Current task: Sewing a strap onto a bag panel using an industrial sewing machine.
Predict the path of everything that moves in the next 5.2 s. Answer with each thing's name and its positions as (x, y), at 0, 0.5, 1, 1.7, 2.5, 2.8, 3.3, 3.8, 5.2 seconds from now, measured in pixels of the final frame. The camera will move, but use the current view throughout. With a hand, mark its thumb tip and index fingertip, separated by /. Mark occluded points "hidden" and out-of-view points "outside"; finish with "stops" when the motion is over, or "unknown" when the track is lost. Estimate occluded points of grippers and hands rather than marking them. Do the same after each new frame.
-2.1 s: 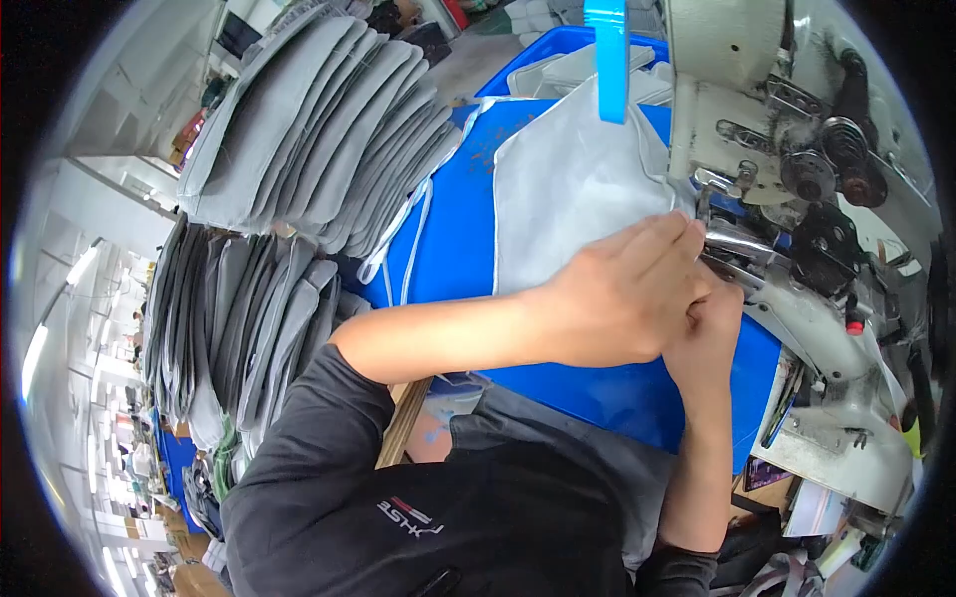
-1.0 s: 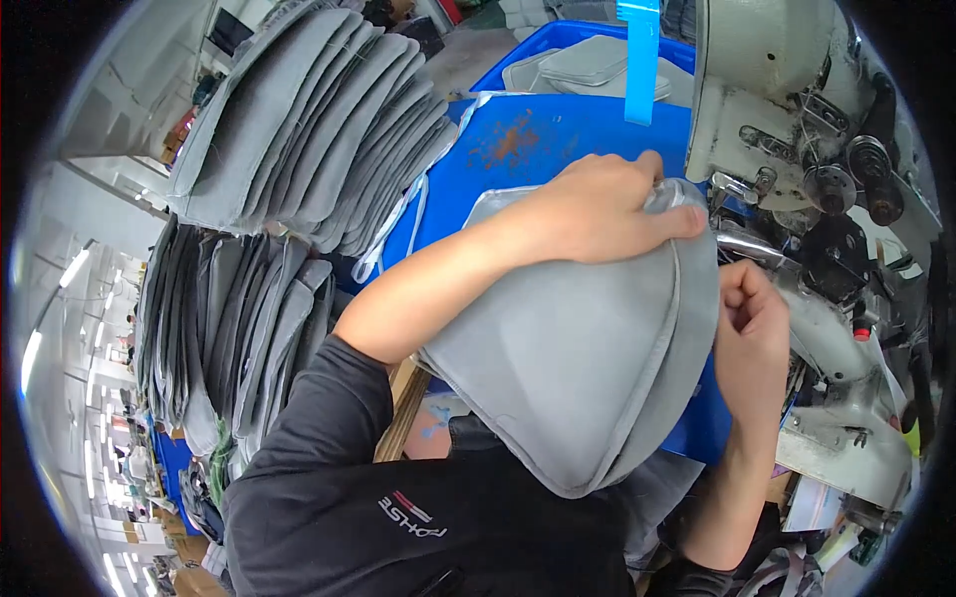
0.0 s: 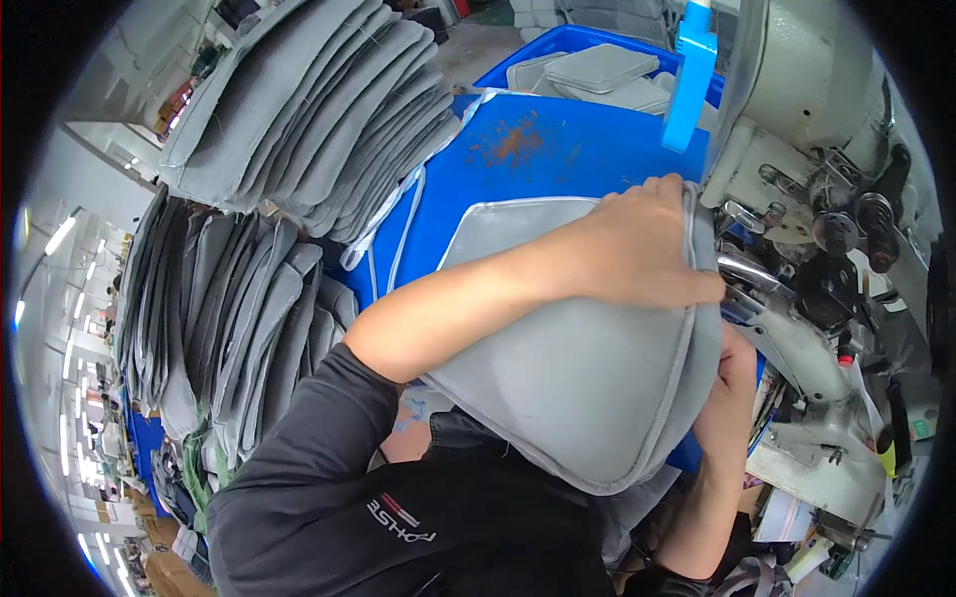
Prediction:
gray fabric pouch with bound edges: (575, 340) (569, 294) (572, 264) (568, 276) (570, 239) (573, 219) (570, 214) (584, 220) (551, 246)
left hand: (707, 280)/(675, 203) (689, 347)/(710, 271) (672, 374)/(691, 347) (646, 376)/(677, 336) (676, 335)/(691, 291) (688, 298)/(695, 260) (666, 323)/(683, 297) (655, 312)/(675, 273) (671, 288)/(691, 248)
right hand: (677, 339)/(666, 325) (696, 299)/(681, 296) (701, 276)/(678, 295) (687, 310)/(661, 341) (700, 306)/(680, 323) (703, 288)/(691, 290) (665, 311)/(651, 338) (650, 320)/(658, 327) (662, 282)/(663, 276)

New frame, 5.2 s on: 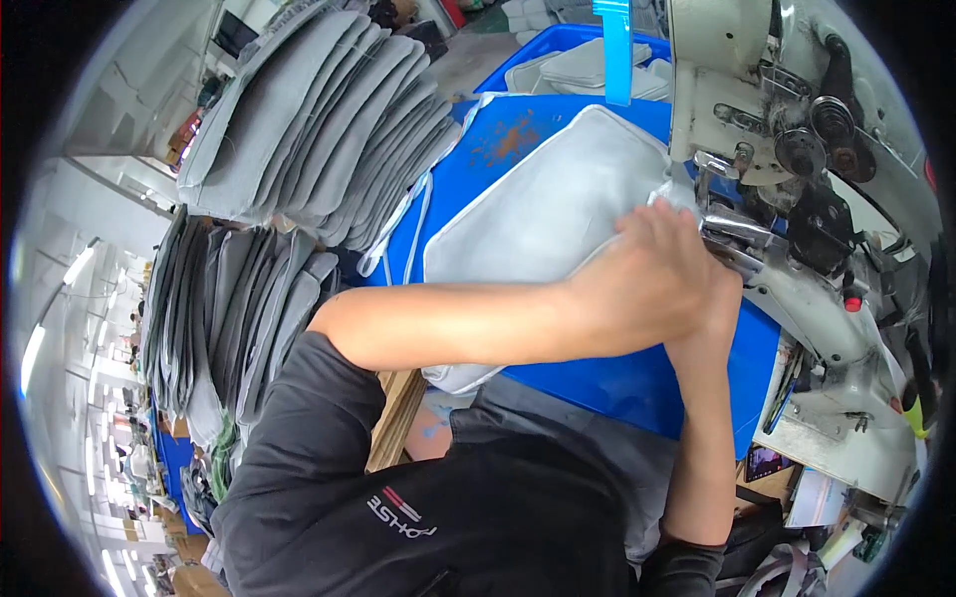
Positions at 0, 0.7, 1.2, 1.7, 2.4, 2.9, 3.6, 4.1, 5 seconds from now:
gray fabric pouch with bound edges: (545, 231) (565, 365) (583, 379) (617, 371) (619, 354) (622, 334) (639, 329) (624, 301) (666, 218)
left hand: (667, 260)/(681, 216) (689, 220)/(665, 201) (690, 222)/(668, 194) (695, 191)/(672, 179) (689, 186)/(675, 152) (685, 175)/(680, 167) (683, 205)/(663, 141) (667, 277)/(662, 190) (697, 293)/(678, 197)
right hand: (659, 256)/(661, 250) (698, 256)/(686, 265) (691, 297)/(696, 263) (719, 271)/(710, 250) (717, 256)/(706, 245) (719, 257)/(705, 253) (763, 307)/(746, 288) (710, 297)/(697, 268) (684, 345)/(684, 345)

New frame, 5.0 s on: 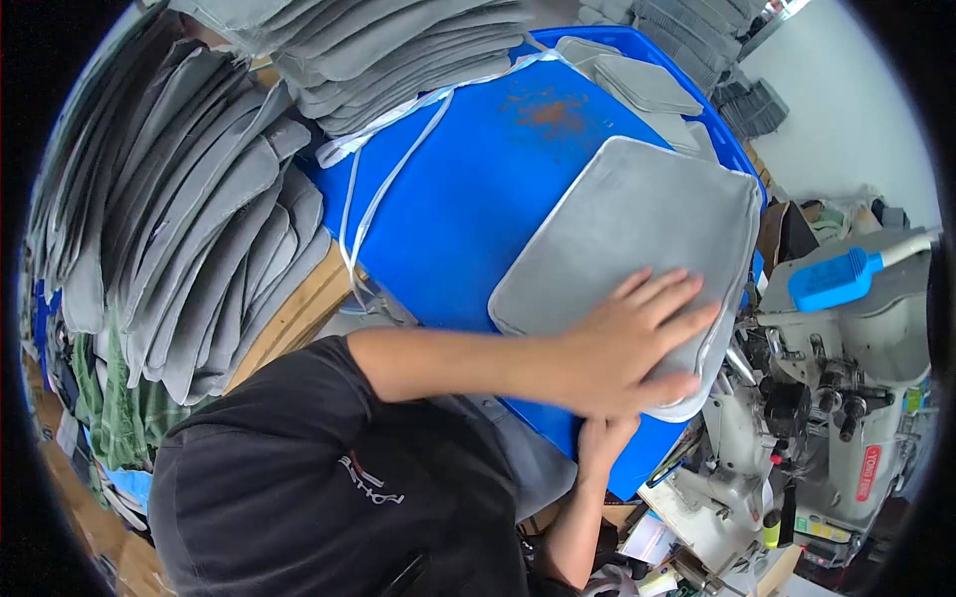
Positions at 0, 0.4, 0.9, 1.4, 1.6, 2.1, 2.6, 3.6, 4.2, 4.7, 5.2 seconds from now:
gray fabric pouch with bound edges: (635, 261) (660, 242) (756, 191) (695, 132) stops
gray fabric strap loop: hidden hidden hidden hidden hidden hidden hidden hidden outside outside (639, 211)
left hand: (687, 390)/(713, 307) (654, 305)/(683, 270) (746, 163)/(737, 131) unknown
right hand: (613, 388)/(612, 387) (601, 382)/(602, 376) (602, 378)/(606, 373) (594, 378)/(604, 372) (597, 381)/(605, 374) (754, 490)/(778, 485) (762, 462)/(759, 459) outside unknown

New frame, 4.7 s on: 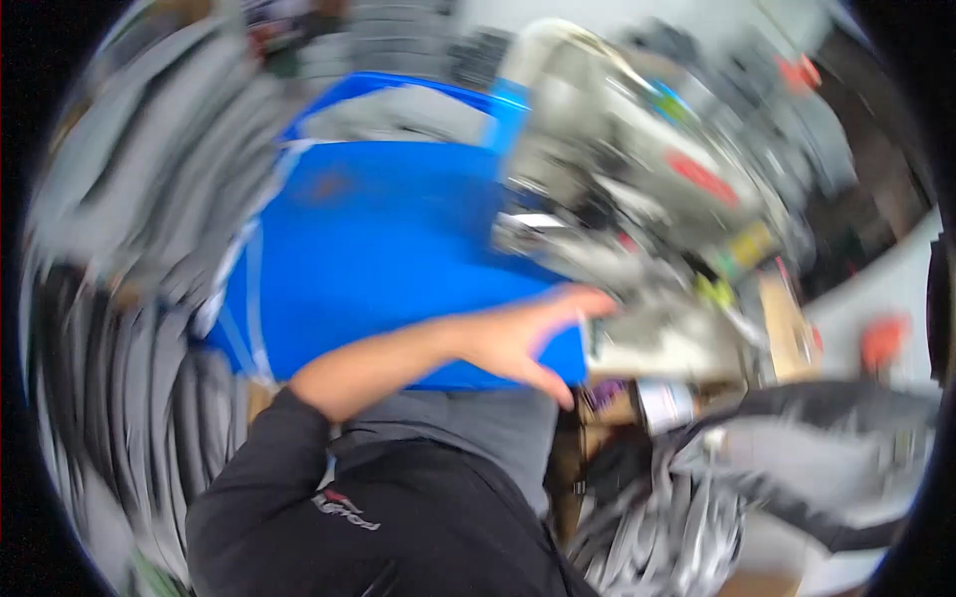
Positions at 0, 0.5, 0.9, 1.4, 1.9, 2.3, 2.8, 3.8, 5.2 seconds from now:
gray fabric strap loop: (742, 474) (370, 199) (421, 272) (484, 219) (252, 289) (304, 187) (334, 207) (399, 192) (373, 321)
gray zippered bag panel: hidden hidden hidden hidden hidden hidden hidden (369, 354) (382, 329)
left hand: (561, 399)/(614, 307) (251, 112)/(234, 103) (448, 110)/(434, 89) (333, 153)/(339, 152) (207, 223)/(183, 187) (121, 300)/(78, 271) unknown

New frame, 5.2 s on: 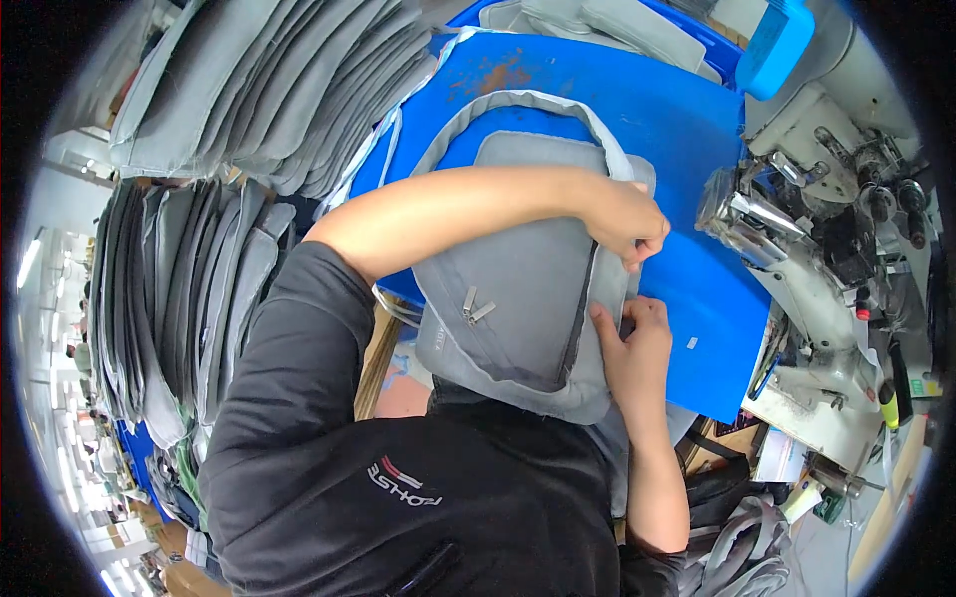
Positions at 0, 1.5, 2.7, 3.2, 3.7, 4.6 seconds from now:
gray fabric strap loop: (523, 254) (422, 211) (562, 268) (608, 265) (636, 265) (683, 266)
gray zippered bag panel: (530, 269) (545, 284) (573, 306) (616, 256) (616, 215) (684, 237)
left hand: (625, 275)/(623, 261) (577, 332)/(570, 340) (674, 246)/(673, 214) (714, 157)/(700, 146) (648, 82)/(655, 70) (680, 307)/(729, 277)
right hand: (598, 312)/(621, 317) (651, 394)/(678, 391) (678, 323)/(685, 322) (735, 261)/(718, 259) (716, 212)/(705, 214) (703, 264)/(701, 258)

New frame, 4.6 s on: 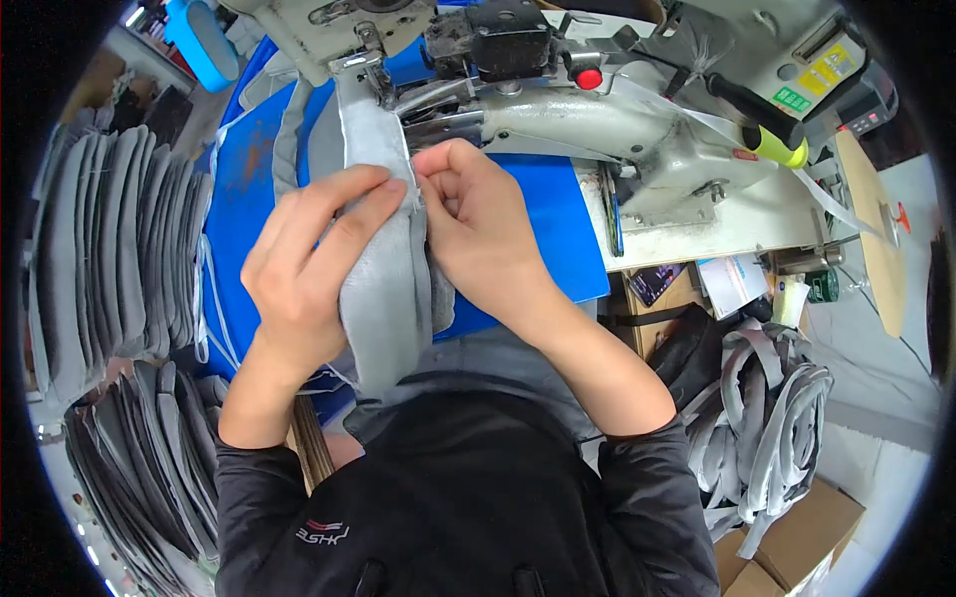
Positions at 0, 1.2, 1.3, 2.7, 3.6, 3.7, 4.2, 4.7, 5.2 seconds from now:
gray fabric strap loop: (373, 209) (335, 178) (334, 178) (356, 187) (334, 166) (327, 170) (318, 166) (357, 157) (323, 171)
gray zippered bag panel: (358, 187) (322, 171) (321, 170) (334, 154) (317, 155) (312, 161) (301, 156) (337, 166) (300, 154)
left hand: (383, 244)/(393, 185) (392, 207)/(411, 147) (391, 210)/(410, 150) (365, 203)/(370, 166) (400, 195)/(406, 160) (398, 196)/(405, 157) (372, 206)/(389, 163) (418, 55)/(420, 56) (374, 182)/(390, 160)
right hand: (414, 187)/(412, 183) (432, 149)/(425, 141) (434, 153)/(428, 145) (401, 171)/(410, 164) (439, 146)/(425, 134) (438, 142)/(422, 133) (436, 129)/(430, 144) (435, 121)/(426, 142) (430, 144)/(424, 149)

